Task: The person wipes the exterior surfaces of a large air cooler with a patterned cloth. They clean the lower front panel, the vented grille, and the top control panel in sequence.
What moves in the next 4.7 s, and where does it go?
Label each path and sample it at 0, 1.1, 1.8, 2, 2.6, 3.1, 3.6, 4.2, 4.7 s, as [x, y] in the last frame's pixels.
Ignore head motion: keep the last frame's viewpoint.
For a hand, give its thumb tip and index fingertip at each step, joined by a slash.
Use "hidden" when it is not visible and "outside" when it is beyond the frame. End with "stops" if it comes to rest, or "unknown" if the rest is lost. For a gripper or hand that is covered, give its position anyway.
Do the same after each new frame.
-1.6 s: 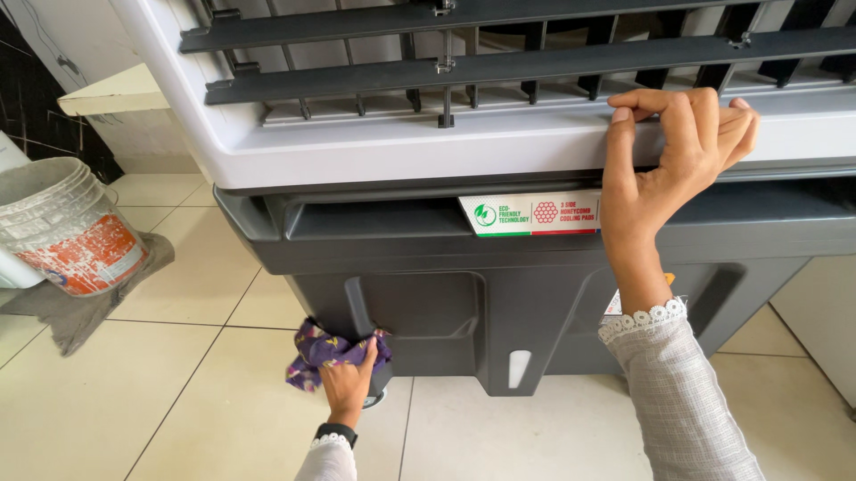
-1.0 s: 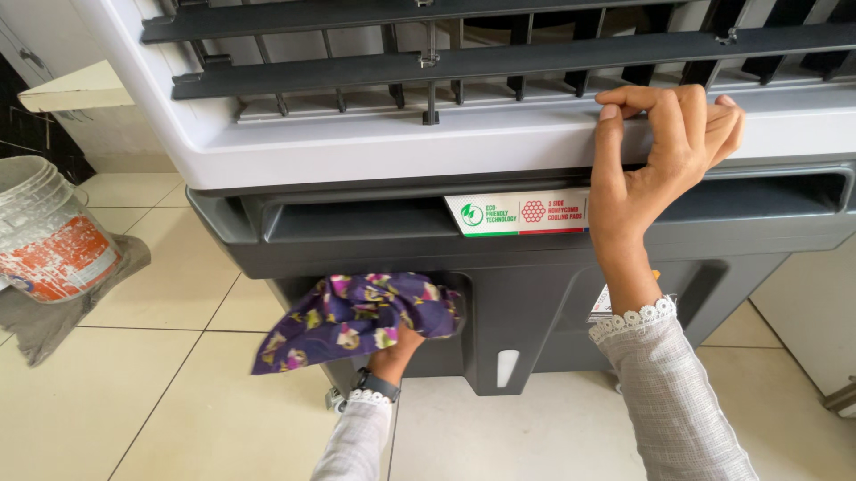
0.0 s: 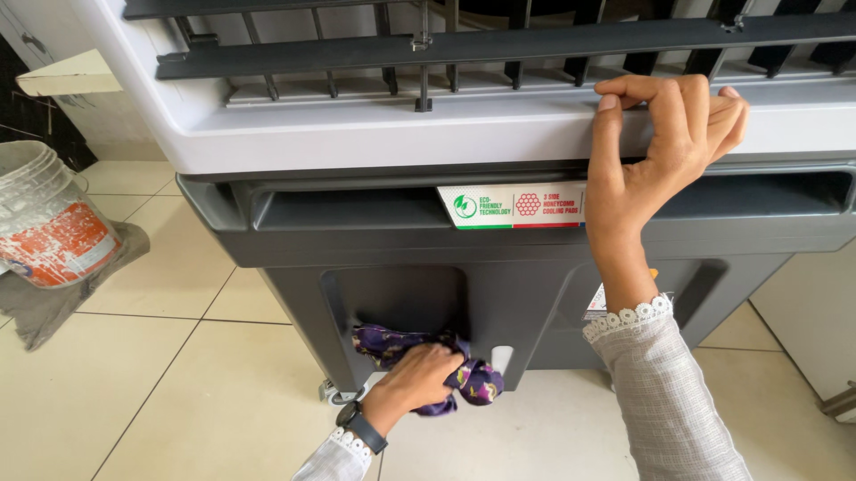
purple floral cloth: [431, 363] [439, 303] [388, 340] [415, 344] [463, 311] [444, 376] [456, 353] [374, 351] [365, 342]
left hand: [447, 385]/[462, 356] [444, 307]/[456, 289] [397, 321]/[381, 335] [416, 327]/[418, 341] [483, 305]/[475, 300] [453, 377]/[440, 373] [473, 354]/[454, 338] [383, 347]/[366, 350] [385, 330]/[341, 337]
right hand: [606, 96]/[602, 102] [613, 94]/[604, 100] [610, 96]/[602, 98] [613, 91]/[608, 95] [606, 95]/[598, 99] [513, 167]/[504, 165] [472, 205]/[455, 191] stops

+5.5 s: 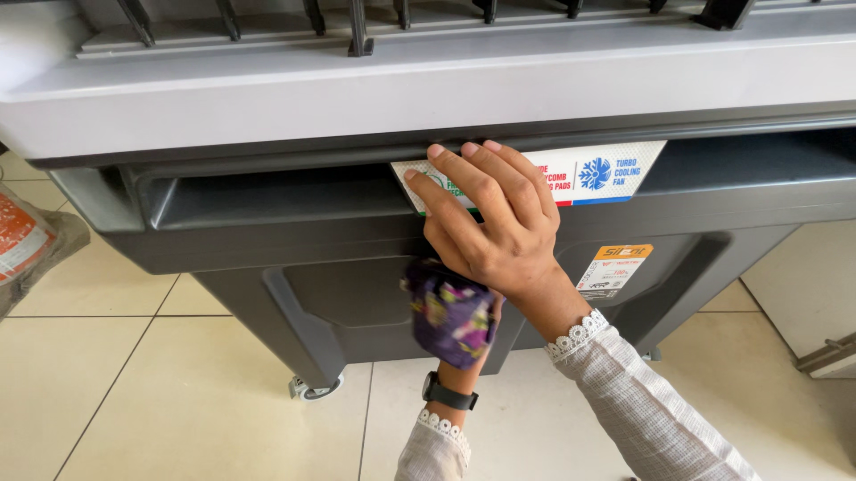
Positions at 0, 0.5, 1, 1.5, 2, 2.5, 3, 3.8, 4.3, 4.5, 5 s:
purple floral cloth: [449, 313] [488, 379] [530, 367] [457, 321] [609, 195] outside outside outside outside outside outside
left hand: [494, 301]/[477, 286] [462, 372]/[485, 359] [526, 349]/[528, 339] [429, 306]/[436, 290] [571, 152]/[553, 36] [606, 64]/[633, 5] [551, 92]/[539, 35] [570, 0]/outside outside outside [712, 36]/outside
right hand: [439, 192]/[414, 174] [439, 196]/[410, 173] [448, 197]/[423, 174] [451, 201]/[438, 192] [660, 257]/outside outside [717, 27]/outside outside outside outside outside

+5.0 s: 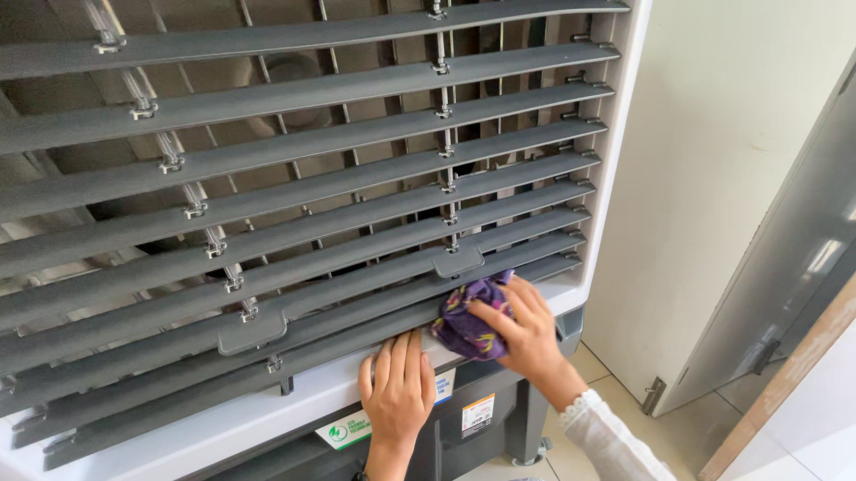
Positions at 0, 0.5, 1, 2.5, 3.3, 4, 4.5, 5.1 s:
purple floral cloth: [473, 318] [480, 319] [544, 255] [278, 339] [497, 281] [266, 385] [553, 263] [435, 325]
left hand: [422, 355]/[414, 331] [418, 355]/[409, 332] [417, 357]/[409, 334] [427, 367]/[415, 346] [423, 366]/[411, 341] [434, 367]/[417, 337] [423, 366]/[413, 339] [255, 435]/[238, 419]
right hand: [482, 334]/[478, 301] [476, 337]/[484, 306] [533, 265]/[567, 237] [289, 355]/[229, 340] [478, 314]/[475, 290] [306, 411]/[245, 433] [546, 298]/[510, 296] [398, 355]/[360, 360]

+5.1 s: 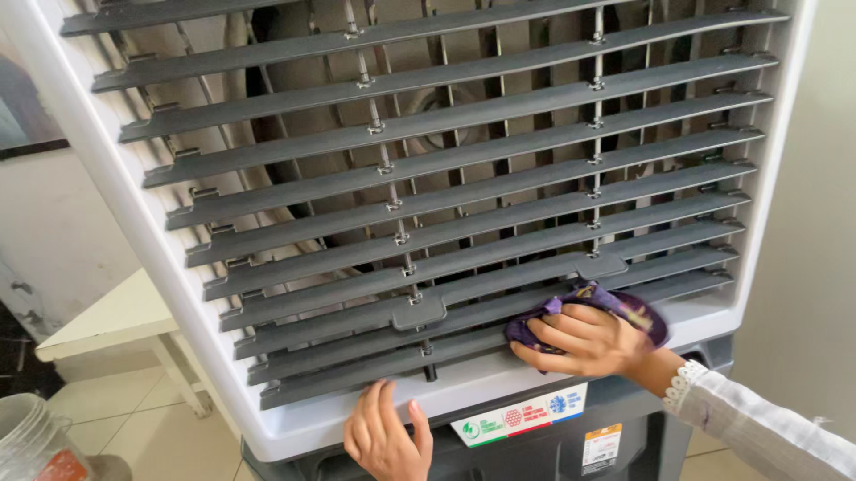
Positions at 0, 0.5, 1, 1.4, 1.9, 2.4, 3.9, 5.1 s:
purple floral cloth: [588, 318] [310, 386] [514, 334] [555, 321] [484, 366] [556, 342] [596, 372] [750, 263]
left hand: [413, 400]/[399, 384] [414, 414]/[388, 398] [393, 408]/[386, 381] [387, 402]/[381, 378] [388, 404]/[384, 380] [388, 397]/[384, 372] [541, 356]/[540, 336] [533, 351]/[534, 339]
right hand: [548, 345]/[518, 341] [266, 417]/[247, 418] [482, 358]/[459, 349] [522, 347]/[497, 334] [459, 403]/[426, 386] [535, 376]/[494, 347] [597, 381]/[563, 359] [729, 250]/[769, 238]

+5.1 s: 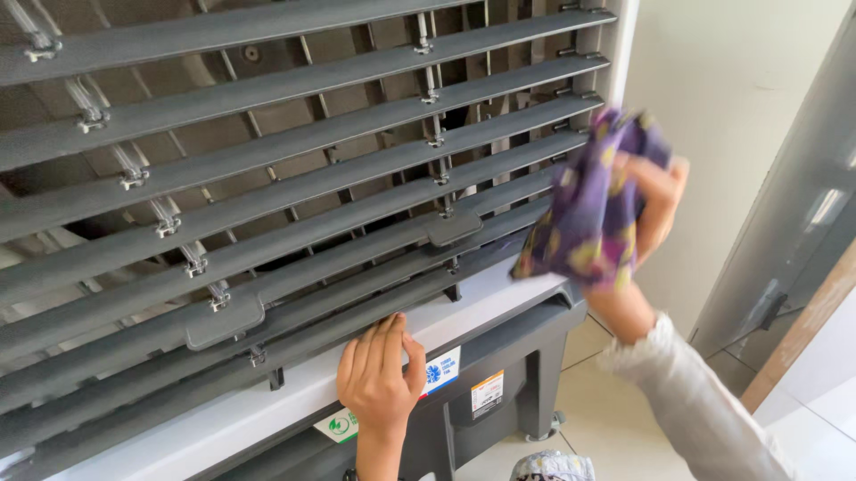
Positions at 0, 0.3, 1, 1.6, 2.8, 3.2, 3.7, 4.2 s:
purple floral cloth: [595, 203] [514, 129] [559, 142] [249, 256] [428, 225] [583, 169] [167, 307] [43, 382]
left hand: [397, 331]/[397, 316] [398, 332]/[397, 317] [247, 327]/[214, 310] [327, 351]/[304, 353] [309, 360]/[295, 354] [303, 389]/[302, 354] [324, 399]/[320, 365] [327, 397]/[322, 384]
right hand: [576, 191]/[610, 174] [476, 145]/[484, 92] [545, 180]/[526, 155] [257, 280]/[190, 303] [462, 234]/[421, 244] [612, 186]/[563, 174] [168, 353]/[102, 376] outside

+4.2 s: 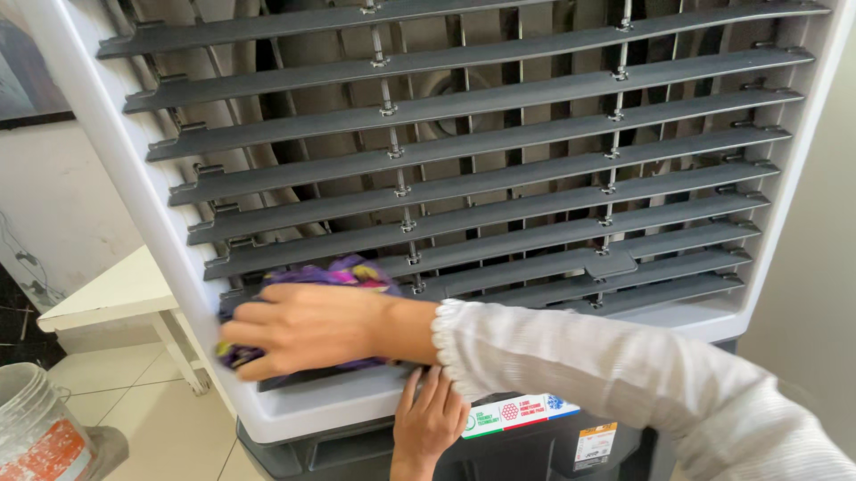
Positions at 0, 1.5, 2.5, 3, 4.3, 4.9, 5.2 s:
purple floral cloth: [314, 310] [440, 335] [674, 298] outside [646, 251] [703, 131] [390, 197]
left hand: [457, 390]/[455, 378] [460, 385]/[459, 377] [616, 368]/[618, 335] [631, 363]/[626, 325] [623, 361]/[617, 331] [623, 366]/[615, 332] [620, 369]/[610, 349]
right hand: [273, 364]/[253, 365] [436, 371]/[411, 374] [664, 326]/[634, 308] outside [629, 258]/[623, 228] [696, 132]/[707, 85] [378, 214]/[343, 192]

